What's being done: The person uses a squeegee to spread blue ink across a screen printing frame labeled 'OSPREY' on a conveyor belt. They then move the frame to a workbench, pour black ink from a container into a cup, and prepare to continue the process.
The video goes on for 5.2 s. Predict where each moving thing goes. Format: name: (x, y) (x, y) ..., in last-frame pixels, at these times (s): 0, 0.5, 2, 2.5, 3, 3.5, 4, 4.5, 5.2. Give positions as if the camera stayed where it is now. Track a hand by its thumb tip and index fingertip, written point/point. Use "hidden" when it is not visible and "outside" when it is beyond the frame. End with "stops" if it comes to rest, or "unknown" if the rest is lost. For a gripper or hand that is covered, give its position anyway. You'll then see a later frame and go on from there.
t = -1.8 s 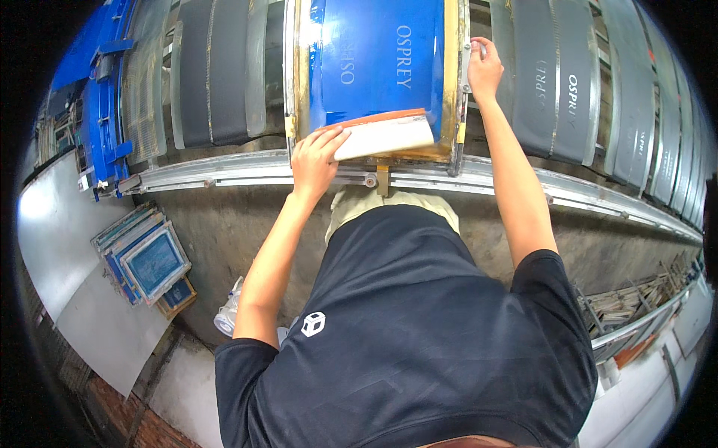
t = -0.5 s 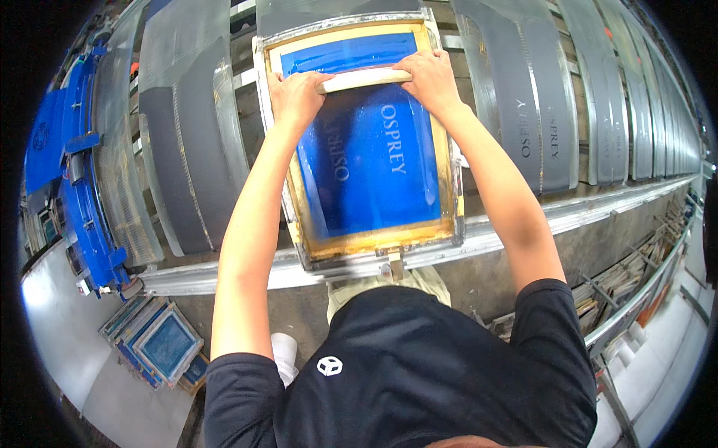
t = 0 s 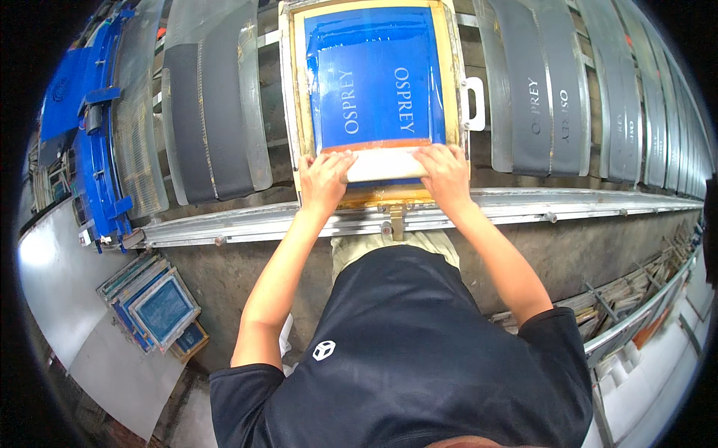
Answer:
blue OSPREY screen printing frame: (376, 99) (376, 99) (331, 99) (225, 120) (231, 132) stops
wooden squeegee with orange blade: (379, 161) (383, 35) (356, 181) (250, 195) (248, 215) (233, 105) (233, 115) (232, 153) (234, 65)
left hand: (339, 166)/(354, 155) (339, 41)/(350, 30) (320, 201)/(325, 180) (221, 214)/(225, 196) (222, 235)/(227, 217) (205, 124)/(209, 110) (206, 126)/(214, 115) (206, 167)/(212, 152) (206, 81)/(213, 69)
right hand: (424, 174)/(417, 154) (420, 41)/(416, 28) (439, 54)/(439, 52) (295, 87)/(299, 83) (304, 86)/(307, 79) (291, 92)/(298, 77) (268, 109)/(258, 97) (270, 149)/(256, 135) (266, 61)/(262, 51)

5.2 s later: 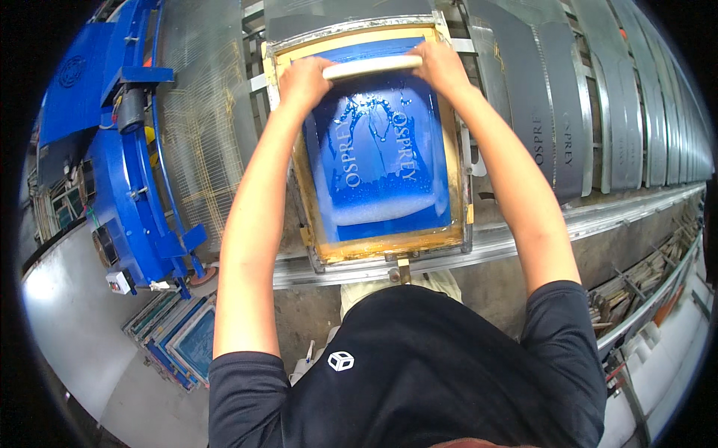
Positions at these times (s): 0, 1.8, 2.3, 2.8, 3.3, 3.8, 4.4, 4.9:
wooden squeegee with orange blade: (371, 68) (373, 175) (401, 259) (392, 222) (391, 210) (363, 93) (387, 197) (382, 255)
left hand: (327, 81)/(337, 67) (355, 228)/(351, 208) (371, 276)/(382, 262) (359, 234)/(357, 217) (367, 222)/(358, 205) (344, 101)/(337, 86) (355, 222)/(363, 202) (345, 276)/(352, 261)
right hand: (415, 72)/(409, 59) (422, 277)/(439, 260) (437, 274)/(431, 260) (429, 223)/(426, 204) (422, 214)/(419, 193) (472, 116)/(479, 103) (466, 105)/(466, 93) (478, 101)/(472, 93)

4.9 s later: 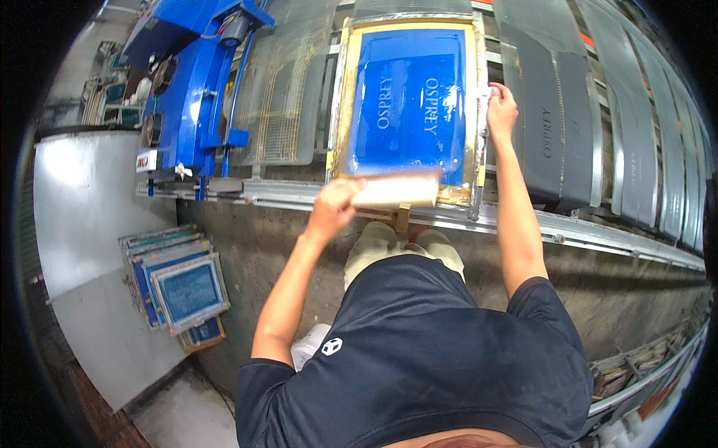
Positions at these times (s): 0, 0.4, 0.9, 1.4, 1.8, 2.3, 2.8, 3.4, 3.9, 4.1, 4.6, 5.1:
blue OSPREY screen printing frame: (408, 106) (393, 98) (121, 263) (93, 304) (64, 289) hidden hidden hidden (52, 130) (96, 93) (147, 121) (152, 91)
wooden squeegee with orange blade: (390, 189) (338, 116) (146, 168) (93, 251) (58, 280) (66, 237) (102, 129) (117, 72) (119, 68) (103, 113) (115, 187) (137, 141)
left hand: (351, 201)/(362, 182) (323, 118)/(337, 126) (130, 184)/(168, 160) (86, 267)/(105, 240) (57, 312)/(72, 273) (58, 261)/(83, 234) (85, 137)/(119, 138) (94, 87)/(128, 82) (97, 90)/(127, 80) (89, 143)/(112, 123) (114, 191)/(131, 174) (129, 155)/(142, 154)
right hand: (494, 89)/(491, 85) (517, 85)/(512, 79) (586, 126)/(569, 49) (374, 76)/(405, 8) outside outside (541, 323)/(555, 264) (466, 295)/(481, 212) (321, 38)/(326, 25) (252, 6)/(255, 5) (161, 79)/(164, 84) (179, 46)/(182, 54)

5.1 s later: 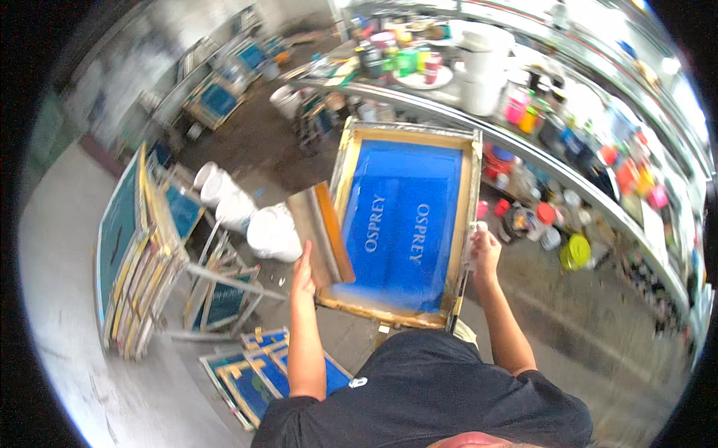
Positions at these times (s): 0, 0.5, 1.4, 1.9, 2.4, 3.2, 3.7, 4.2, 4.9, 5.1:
blue OSPREY screen printing frame: (401, 224) (346, 181) (251, 149) (218, 139) (228, 112) (256, 78) (293, 56) (329, 44) (347, 54) (350, 56)
wooden squeegee with orange blade: (321, 235) (296, 215) (228, 179) (201, 159) (209, 127) (234, 85) (280, 56) (327, 39) (363, 44) (367, 46)
left hand: (304, 246)/(311, 250) (286, 219)/(295, 224) (225, 175)/(230, 187) (198, 155)/(203, 166) (205, 124)/(208, 132) (231, 83)/(235, 88) (276, 53)/(280, 58) (324, 36)/(328, 41) (363, 40)/(364, 47) (367, 42)/(367, 48)
right hand: (478, 227)/(472, 239) (395, 147)/(395, 157) (274, 116)/(275, 120) (230, 112)/(233, 116) (240, 92)/(243, 96) (266, 68)/(268, 71) (299, 51)/(300, 54) (325, 47)/(326, 48) (324, 56)/(325, 57) (327, 59)/(328, 60)

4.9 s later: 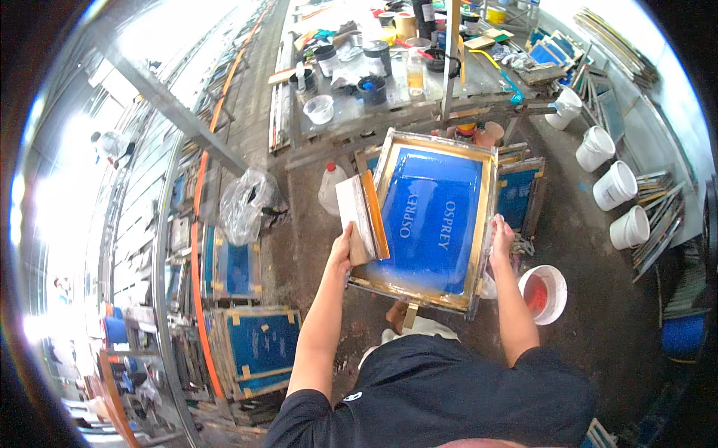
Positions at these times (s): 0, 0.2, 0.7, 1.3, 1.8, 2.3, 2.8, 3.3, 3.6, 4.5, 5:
blue OSPREY screen printing frame: (426, 221) (424, 213) (400, 196) (399, 187) stops
wooden squeegee with orange blade: (362, 218) (363, 205) (343, 189) (358, 202) (358, 194) (365, 196) (368, 200) (366, 200) (368, 201) (345, 181) (413, 208)
open black ink container with white label: (325, 59) (325, 59) (325, 59) (325, 59) (325, 59) (325, 59) (325, 59) (332, 58) (328, 41) (444, 184) (456, 257)
left hand: (348, 222)/(359, 228) (350, 206)/(360, 216) (333, 188)/(341, 201) (345, 198)/(350, 212) (347, 191)/(347, 206) (353, 192)/(354, 206) (356, 199)/(356, 204) (356, 200)/(354, 201) (356, 202)/(355, 203) (344, 198)/(338, 194) (410, 224)/(402, 221)
right hand: (499, 214)/(494, 223) (492, 212)/(487, 220) (463, 205)/(458, 211) (429, 176)/(435, 175) (338, 97)/(340, 94) (322, 85)/(328, 84) (335, 63)/(351, 52) (326, 64)/(351, 51) (325, 50)/(345, 31) (433, 215)/(483, 176) (441, 281)/(485, 248)

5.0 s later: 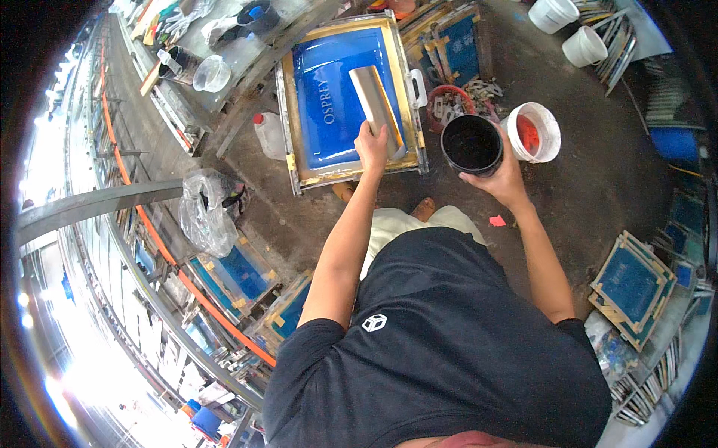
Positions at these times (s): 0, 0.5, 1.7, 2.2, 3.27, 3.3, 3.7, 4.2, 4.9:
wooden squeegee with orange blade: (377, 110) (319, 122) (272, 147) (277, 145) (358, 123) (346, 124) (314, 133) (366, 142) (328, 127)
open black ink container with white label: (472, 146) (426, 139) (356, 146) (380, 143) (501, 162) (501, 162) (496, 154) (491, 157) (495, 161)
left hand: (384, 127)/(373, 128) (328, 145)/(319, 146) (287, 157)/(284, 159) (293, 157)/(286, 158) (363, 139)/(354, 137) (353, 140)/(344, 139) (324, 145)/(316, 148) (346, 156)/(355, 142) (327, 148)/(321, 136)
right hand: (463, 175)/(492, 122) (430, 165)/(435, 113) (372, 162)/(354, 120) (393, 161)/(382, 114) (485, 181)/(526, 150) (486, 181)/(527, 151) (481, 174)/(522, 143) (474, 178)/(519, 144) (477, 180)/(521, 151)

